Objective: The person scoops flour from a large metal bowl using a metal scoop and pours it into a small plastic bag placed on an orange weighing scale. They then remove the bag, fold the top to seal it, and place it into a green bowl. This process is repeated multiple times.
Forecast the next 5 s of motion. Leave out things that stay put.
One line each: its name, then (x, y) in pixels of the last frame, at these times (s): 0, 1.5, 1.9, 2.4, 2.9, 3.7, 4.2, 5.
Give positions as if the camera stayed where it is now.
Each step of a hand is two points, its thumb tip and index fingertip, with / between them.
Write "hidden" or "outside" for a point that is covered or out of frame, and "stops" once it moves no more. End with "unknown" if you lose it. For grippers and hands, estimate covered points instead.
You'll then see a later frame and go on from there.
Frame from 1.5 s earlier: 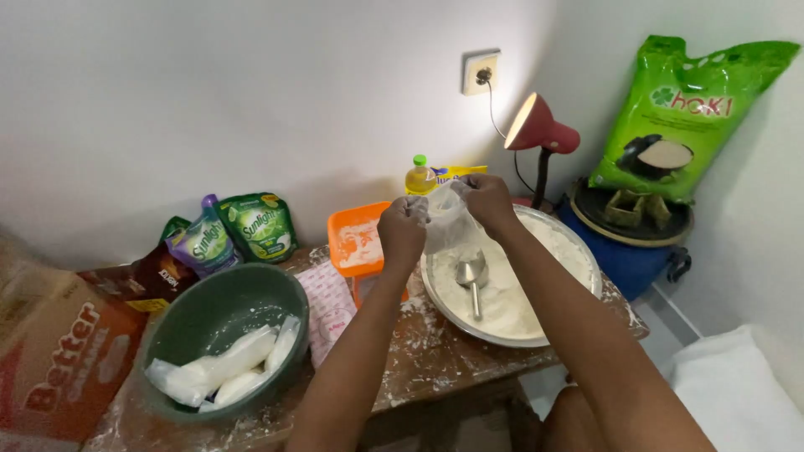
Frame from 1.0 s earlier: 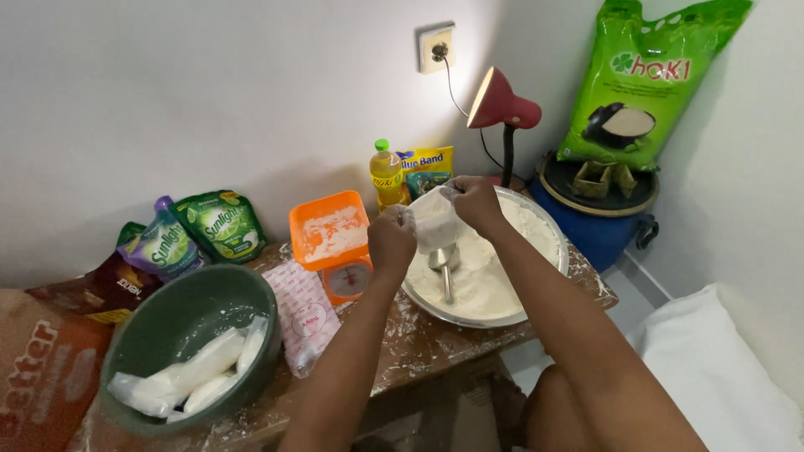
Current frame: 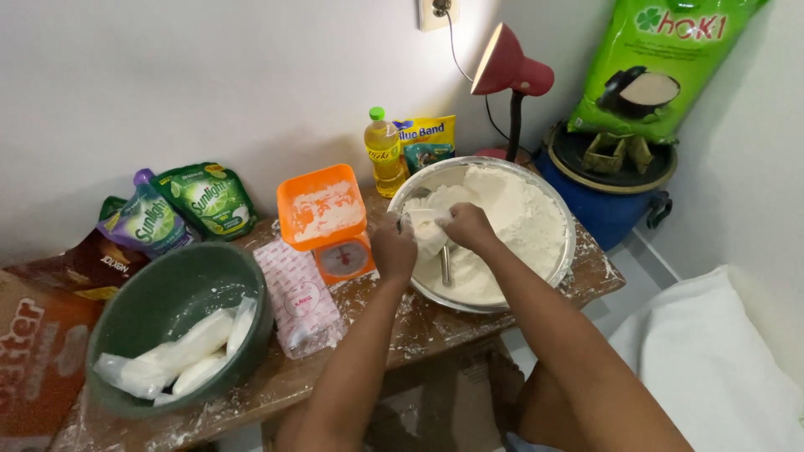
metal scoop: (446, 257) (446, 257) (441, 230) (441, 238) (431, 240) (437, 219) (436, 212) (408, 224)
left hand: (404, 217)/(404, 224) (388, 231)/(392, 236) (386, 232)/(390, 237) (389, 230)/(392, 236) (386, 229)/(390, 235) (384, 227)/(389, 233) (386, 226)/(390, 229) (412, 223)/(414, 222)
right hand: (438, 223)/(447, 216) (449, 267)/(462, 255) (444, 248)/(445, 254) (478, 254)/(484, 242) (466, 248)/(480, 247) (477, 247)/(476, 245) (492, 229)/(489, 229) (465, 210)/(467, 217)

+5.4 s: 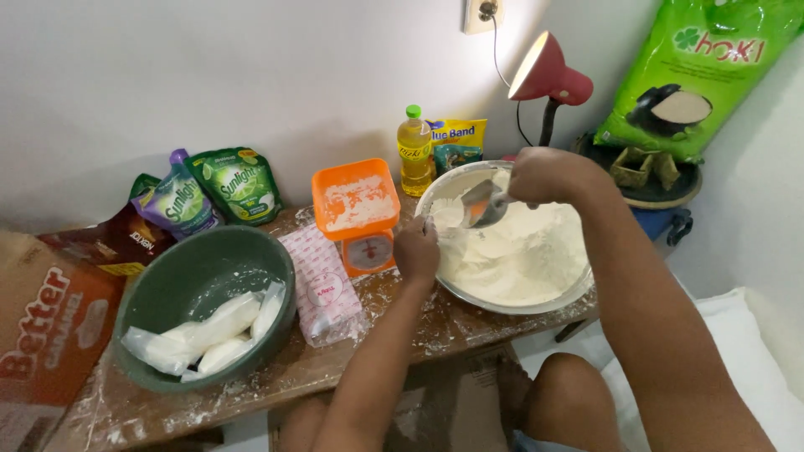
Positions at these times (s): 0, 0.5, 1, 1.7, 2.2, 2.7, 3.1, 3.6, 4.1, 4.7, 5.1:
small clear plastic bag of flour: (447, 226) (447, 234) (449, 234) (451, 243) (454, 233) (451, 214) (464, 196) (453, 166) (404, 155) (347, 161) (352, 184)
metal scoop: (484, 205) (488, 243) (475, 244) stops
left hand: (430, 222)/(430, 221) (425, 223)/(425, 224) (425, 224)/(426, 225) (442, 239)/(436, 243) (430, 221)/(422, 214) (426, 188)/(419, 183) (432, 170)/(426, 167) (423, 137)/(412, 131) (368, 119)/(358, 115) (312, 137)/(306, 134) (327, 174)/(320, 173)
right hand: (519, 196)/(517, 204) (498, 260)/(507, 259) (469, 214)/(468, 206) (445, 214)/(455, 207) (469, 209)/(476, 207) (479, 200)/(482, 192) (488, 168)/(492, 167) (484, 133)/(488, 136) (429, 121)/(435, 123) (366, 137)/(370, 143) (380, 166)/(385, 165)

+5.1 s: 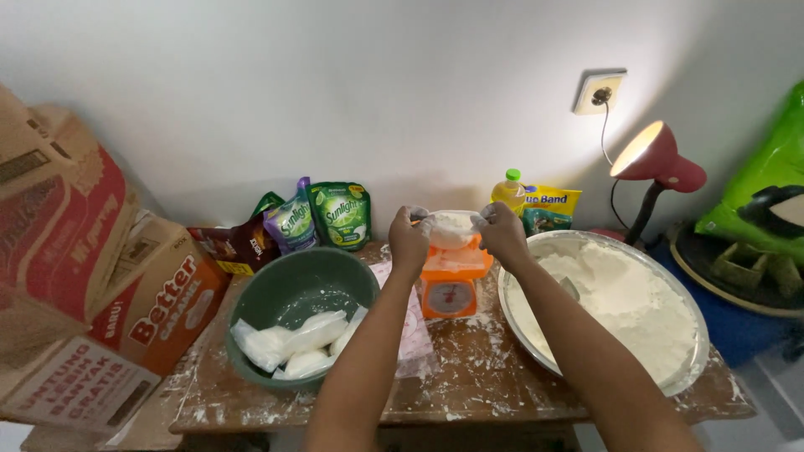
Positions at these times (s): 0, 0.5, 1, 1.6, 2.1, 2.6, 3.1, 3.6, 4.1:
small clear plastic bag of flour: (448, 230) (446, 248) stops
left hand: (430, 217)/(423, 215) (426, 255)/(420, 250) (421, 271)/(418, 264) (399, 292)/(397, 287) (393, 296)/(389, 290) stops
right hand: (478, 218)/(482, 218) (474, 251)/(481, 253) (485, 264)/(485, 259) (498, 296)/(497, 291) (494, 306)/(493, 299) stops

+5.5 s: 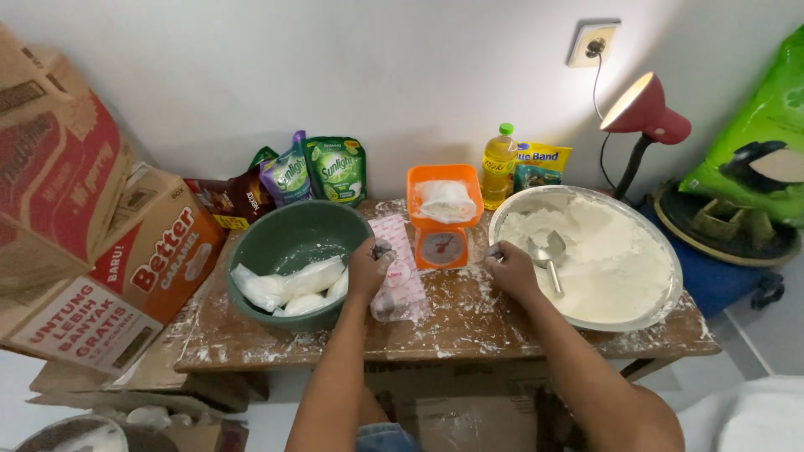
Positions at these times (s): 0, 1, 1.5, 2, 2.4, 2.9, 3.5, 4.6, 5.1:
small clear plastic bag of flour: (445, 201) (445, 201) (447, 179) (467, 160) (526, 173) (559, 208) (554, 241) (518, 253) (518, 253)
metal scoop: (546, 252) (546, 252) (546, 252) (546, 252) (546, 252) (546, 252) (546, 252) (558, 252) (566, 243)
left hand: (393, 252)/(388, 247) (423, 205)/(424, 201) (425, 169)/(426, 169) (443, 132)/(443, 137) (504, 148)/(500, 148) (534, 196)/(529, 193) (541, 228)/(535, 234) (490, 245)/(491, 246) (488, 242)/(489, 247)
right hand: (487, 259)/(488, 253) (469, 196)/(473, 195) (469, 162)/(470, 160) (492, 130)/(494, 134) (550, 136)/(551, 141) (567, 177)/(570, 177) (556, 217)/(552, 210) (550, 294)/(560, 285) (563, 286)/(569, 279)

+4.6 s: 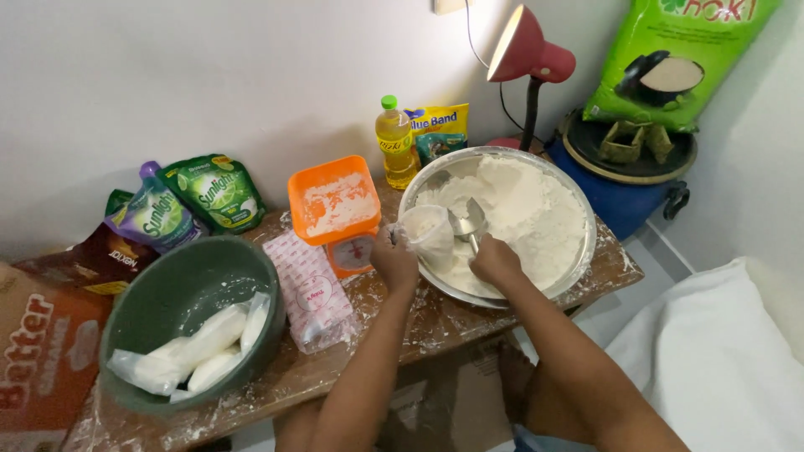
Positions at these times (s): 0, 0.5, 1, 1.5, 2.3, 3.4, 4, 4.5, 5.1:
small clear plastic bag of flour: (428, 234) (429, 233) (432, 231) (435, 227) (434, 233) (439, 229) (432, 181) (408, 142) (324, 153)
metal scoop: (467, 222) (470, 213) (474, 192) (449, 209) (471, 219) (464, 227) stops
left hand: (399, 231)/(401, 232) (396, 229)/(400, 233) (403, 225)/(404, 230) (418, 221)/(421, 227) (405, 221)/(407, 223) (423, 231)/(425, 231) (402, 165)/(403, 162) (369, 115)/(374, 112) (289, 131)/(294, 129)
right hand: (472, 263)/(482, 249) (481, 254)/(488, 243) (536, 208)/(525, 194) (470, 195)/(472, 197) (482, 244)/(487, 234) (452, 202)/(455, 206) (452, 155)/(452, 159) (428, 98)/(428, 106) (339, 118)/(342, 121)

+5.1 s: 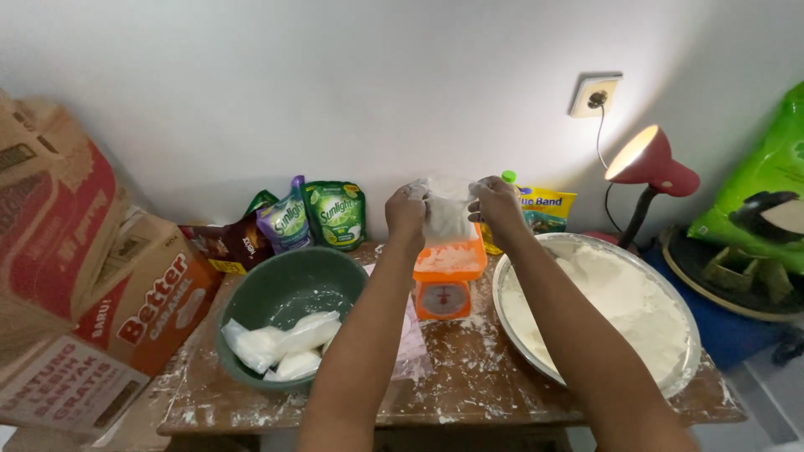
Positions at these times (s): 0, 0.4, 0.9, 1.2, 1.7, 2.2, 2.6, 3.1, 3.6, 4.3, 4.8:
small clear plastic bag of flour: (447, 210) (444, 211) (450, 227) (445, 244) (445, 252) stops
left hand: (425, 186)/(427, 184) (422, 197)/(421, 193) (433, 217)/(434, 219) (431, 243)/(429, 241) (423, 267)/(418, 258) (408, 289)/(406, 282) (389, 291)/(389, 287) (384, 295)/(383, 292) (381, 296)/(380, 292) (384, 295)/(383, 292) (422, 282)/(413, 271)
right hand: (473, 185)/(472, 188) (467, 194)/(467, 198) (469, 220)/(474, 225) (467, 246)/(473, 249) (473, 268)/(475, 264) (485, 296)/(487, 289) (484, 303)/(486, 293) (486, 303)/(489, 294) (486, 303)/(488, 294) (487, 305)/(488, 296) (462, 276)/(475, 257)

